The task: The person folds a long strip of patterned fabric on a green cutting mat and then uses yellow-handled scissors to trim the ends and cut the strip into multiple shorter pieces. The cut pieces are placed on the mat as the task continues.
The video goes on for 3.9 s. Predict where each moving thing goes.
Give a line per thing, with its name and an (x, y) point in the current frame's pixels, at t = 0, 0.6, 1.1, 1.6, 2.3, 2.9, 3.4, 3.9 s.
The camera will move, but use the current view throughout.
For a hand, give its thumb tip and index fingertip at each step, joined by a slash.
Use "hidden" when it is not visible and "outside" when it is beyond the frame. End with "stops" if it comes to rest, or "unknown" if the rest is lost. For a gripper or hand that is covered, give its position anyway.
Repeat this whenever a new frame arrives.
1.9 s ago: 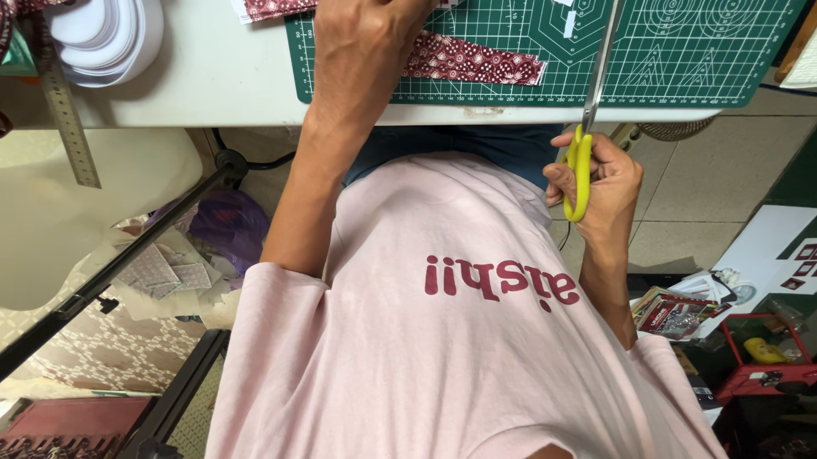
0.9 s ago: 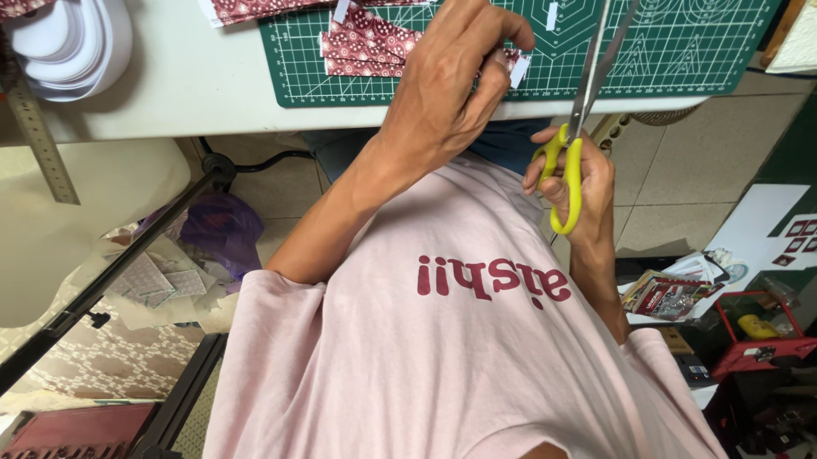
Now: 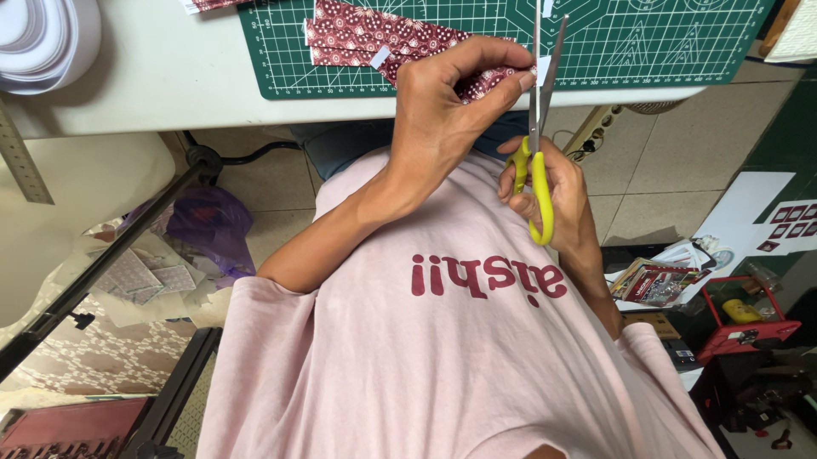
yellow-handled scissors: (535, 128) (533, 125) (533, 125) (535, 126) (646, 80) (667, 84) (532, 129) (517, 128)
maroon patterned fabric strip: (468, 85) (468, 89) (467, 88) (466, 84) (431, 107) (486, 90) (437, 67) (458, 80)
left hand: (524, 74)/(527, 56) (521, 80)/(525, 59) (522, 78)/(526, 60) (521, 72)/(525, 54) (545, 135)/(548, 99) (452, 61)/(441, 47) (483, 43)/(484, 50) (503, 66)/(495, 68)
right hand: (507, 200)/(503, 153) (499, 196)/(504, 155) (503, 192)/(507, 159) (503, 189)/(513, 165) (551, 125)/(591, 94) (567, 126)/(607, 98) (511, 212)/(504, 148) (497, 209)/(490, 154)

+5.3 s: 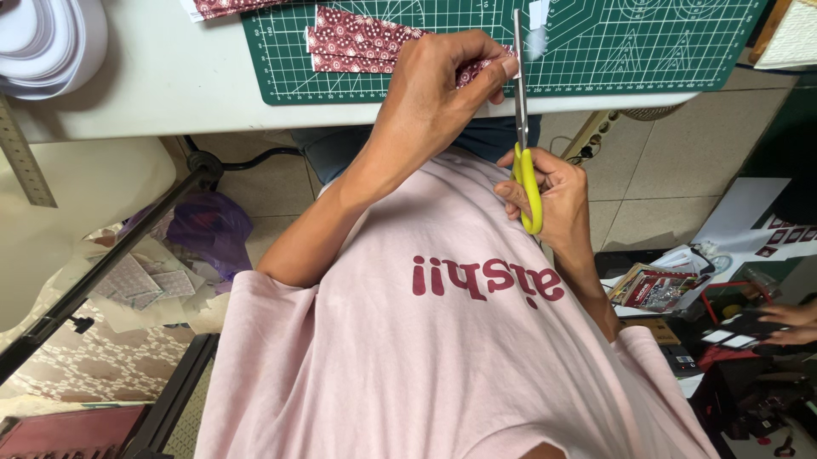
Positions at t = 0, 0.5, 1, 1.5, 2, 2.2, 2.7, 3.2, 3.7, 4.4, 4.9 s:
yellow-handled scissors: (522, 125) (561, 105) (550, 107) (542, 113) (550, 121) (529, 129) (525, 126) (522, 125) (521, 128) (574, 111) (536, 96)
maroon patterned fabric strip: hidden hidden hidden (310, 10) (379, 40) (459, 71) (474, 89) (471, 89) (468, 90) (465, 85) (451, 71)
left hand: (515, 58)/(511, 63) (504, 59)/(488, 41) unknown
right hand: (493, 186)/(501, 162) (519, 163)/(530, 141) (513, 169)/(522, 143) (507, 171)/(516, 144) (519, 195)/(513, 138) (504, 204)/(500, 147) (497, 198)/(498, 149) (492, 194)/(499, 153) (490, 190)/(498, 160) (514, 181)/(529, 123) (473, 153)/(506, 102)

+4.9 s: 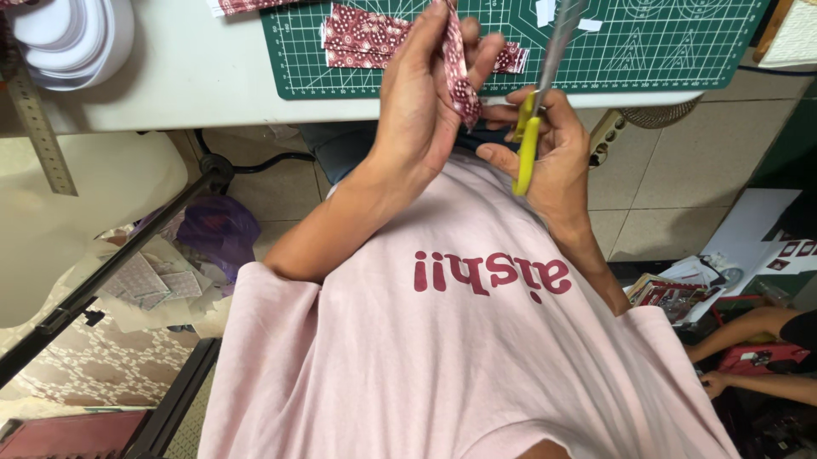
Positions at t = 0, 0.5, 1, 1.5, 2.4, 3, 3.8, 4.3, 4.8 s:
yellow-handled scissors: (540, 96) (556, 89) (573, 96) (574, 103) (513, 127) (513, 123) (516, 124) (516, 123) (581, 97)
maroon patterned fabric strip: (457, 70) (440, 116) (449, 80) (475, 113) (457, 92) (456, 92) (458, 95) (458, 88) hidden
left hand: (432, 7)/(453, 16) (427, 30)/(444, 29) (470, 84)/(437, 15) (509, 112)/(504, 107) (496, 72)/(495, 70) (496, 71)/(496, 69) (497, 75)/(494, 77) (496, 65)/(495, 66) (514, 63)/(490, 53)
right hand: (479, 152)/(511, 102) (486, 149)/(519, 97) (504, 148)/(532, 102) (507, 166)/(531, 112) (488, 206)/(485, 146) (481, 195)/(488, 149) (485, 195)/(494, 157) (483, 183)/(493, 160) (536, 143)/(542, 129)

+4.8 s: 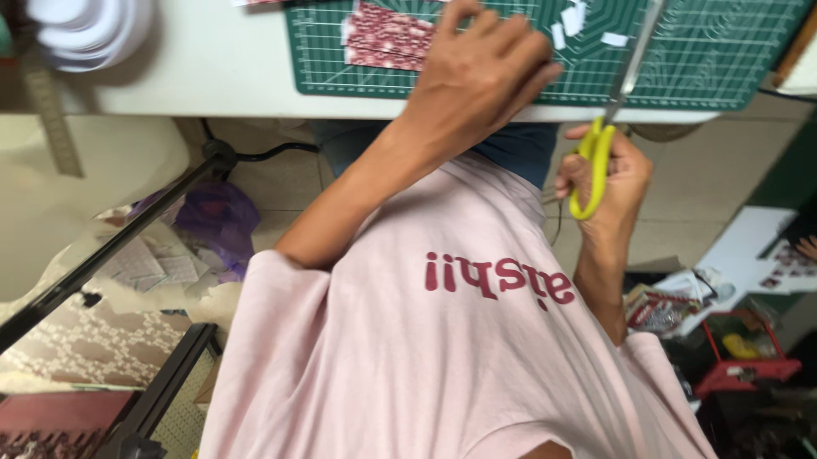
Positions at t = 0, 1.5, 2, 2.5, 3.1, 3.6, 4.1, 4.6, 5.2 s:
yellow-handled scissors: (614, 107) (604, 111) (603, 110) (612, 111) (630, 78) (634, 107) (533, 141) (534, 136) (533, 134)
maroon patterned fabric strip: hidden hidden hidden (352, 11) (432, 105) (490, 126) (474, 79) (476, 90) (473, 90)
right hand: (566, 150)/(571, 136) (558, 156)/(566, 139) (555, 154)/(563, 137) (567, 168)/(565, 125) (555, 121)/(587, 91) (550, 134)/(584, 104) (511, 214)/(502, 161) (506, 201)/(505, 158) (497, 197)/(508, 167)

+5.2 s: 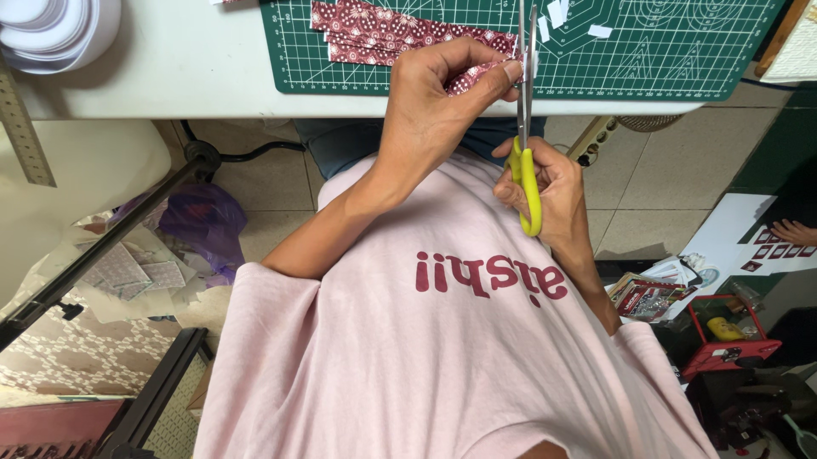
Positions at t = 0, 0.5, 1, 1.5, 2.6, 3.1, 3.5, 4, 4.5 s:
yellow-handled scissors: (525, 125) (526, 125) (551, 115) (563, 107) (636, 83) (631, 81) (607, 108) (518, 138) (518, 131)
maroon patterned fabric strip: (463, 80) (466, 86) (466, 79) (460, 102) (408, 59) (441, 85) (467, 86) stops
left hand: (514, 71)/(517, 68) (514, 78)/(514, 76) (507, 66)/(511, 70) (431, 3)/(462, 29) (511, 101)/(527, 80) (527, 139)/(558, 83) (514, 87)/(515, 82) (506, 79)/(506, 60) (504, 88)/(502, 68)
right hand: (489, 191)/(499, 159) (490, 188)/(501, 158) (506, 171)/(517, 137) (484, 152)/(515, 106) (553, 110)/(602, 72) (549, 115)/(584, 85) (538, 146)/(563, 105) (499, 213)/(489, 155) (487, 201)/(493, 154)

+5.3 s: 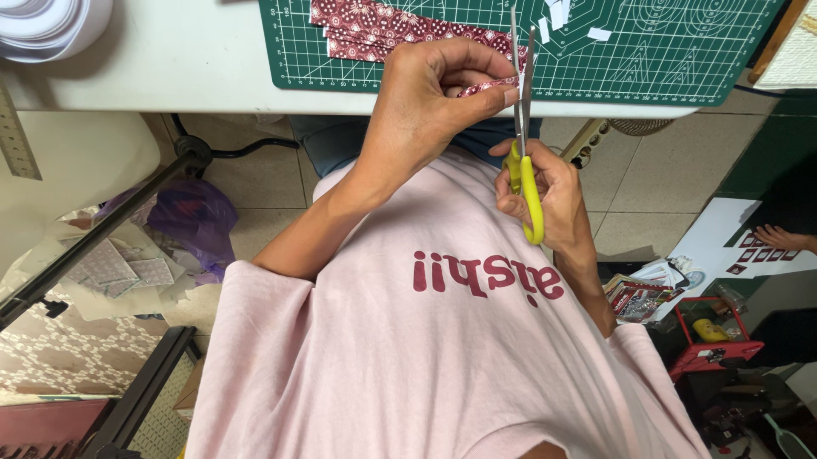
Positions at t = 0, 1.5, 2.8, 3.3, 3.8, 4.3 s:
yellow-handled scissors: (522, 134) (573, 116) (576, 111) (628, 82) (560, 124) (524, 130)
maroon patterned fabric strip: (472, 89) (412, 37) (433, 32) stops
maroon patterned fabric strip: hidden hidden hidden (413, 95) (458, 90) (477, 89)
left hand: (511, 92)/(509, 70) (440, 20)/(446, 18) outside (494, 116)/(545, 87) (512, 74)/(509, 77) (522, 80)/(513, 81)
right hand: (490, 203)/(495, 157) (529, 162)/(537, 140) (534, 161)/(543, 135) (543, 122)/(581, 82) (526, 196)/(519, 129) (501, 205)/(490, 146)

